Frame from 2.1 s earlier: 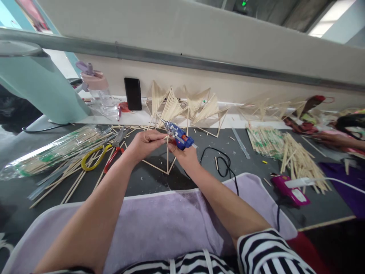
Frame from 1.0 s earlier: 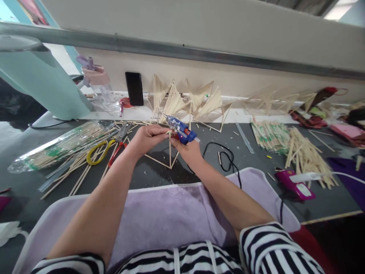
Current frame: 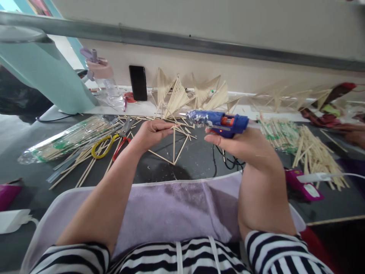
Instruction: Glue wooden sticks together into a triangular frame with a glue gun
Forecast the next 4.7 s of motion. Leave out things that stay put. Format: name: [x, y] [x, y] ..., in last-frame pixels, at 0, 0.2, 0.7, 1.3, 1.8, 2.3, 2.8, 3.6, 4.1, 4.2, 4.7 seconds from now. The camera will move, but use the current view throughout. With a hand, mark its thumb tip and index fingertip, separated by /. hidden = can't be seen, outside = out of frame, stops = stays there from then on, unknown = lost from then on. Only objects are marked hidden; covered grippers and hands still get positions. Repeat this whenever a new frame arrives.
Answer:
blue hot glue gun: [220, 122] [214, 129] [208, 130] [206, 130] [212, 126] [208, 127] [209, 126] [219, 118] [203, 114] [200, 115] [195, 121]
left hand: [175, 132]/[178, 128] [175, 132]/[177, 128] [175, 132]/[177, 128] [175, 132]/[177, 128] [175, 132]/[178, 129] [175, 132]/[178, 129] [176, 132]/[178, 129] [175, 132]/[178, 128] [174, 132]/[178, 113] [174, 133]/[179, 114] [178, 133]/[180, 127]
right hand: [203, 135]/[207, 128] [203, 145]/[210, 137] [196, 144]/[213, 140] [194, 144]/[209, 140] [198, 140]/[211, 137] [196, 140]/[203, 136] [197, 139]/[201, 133] [206, 135]/[210, 134] [190, 126]/[193, 125] [186, 128]/[190, 126] [179, 131]/[184, 130]

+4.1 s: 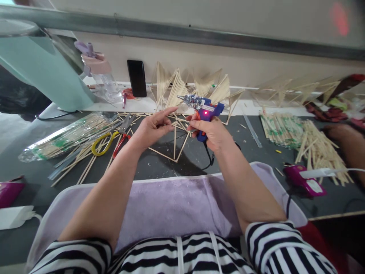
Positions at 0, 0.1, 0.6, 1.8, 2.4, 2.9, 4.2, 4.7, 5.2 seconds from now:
blue hot glue gun: [204, 109] [201, 110] [195, 116] [209, 107] [194, 116] [210, 107] [194, 118] stops
left hand: [173, 128]/[177, 108] [174, 129]/[178, 109] [178, 129]/[180, 123] [175, 127]/[178, 122] [173, 129]/[174, 127] [170, 132]/[172, 128] [170, 132]/[170, 129] [173, 129]/[171, 128] [174, 130]/[171, 131]
right hand: [190, 121]/[193, 120] [186, 123]/[190, 122] [179, 127]/[184, 125] [193, 115]/[196, 117] [178, 125]/[182, 126] [191, 114]/[196, 118] [180, 126]/[184, 127] [181, 125]/[186, 126] [179, 125]/[183, 124]

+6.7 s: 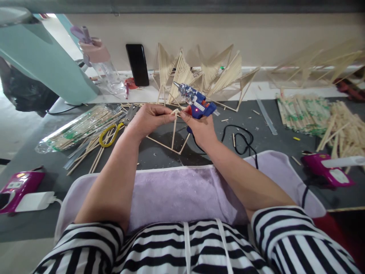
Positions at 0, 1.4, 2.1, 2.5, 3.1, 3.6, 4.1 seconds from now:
blue hot glue gun: [197, 102] [197, 102] [256, 76] [225, 124] [214, 133] [208, 131] [212, 130]
left hand: [178, 118]/[175, 120] [176, 118]/[174, 119] [158, 108]/[156, 108] [171, 142]/[166, 145] [175, 145]/[175, 146] [173, 139]/[173, 139] [174, 144]/[173, 145]
right hand: [181, 111]/[185, 112] [180, 111]/[185, 111] [226, 88]/[226, 91] [209, 127]/[210, 127] [203, 134]/[201, 135] [199, 136]/[195, 135] [202, 137]/[198, 135]

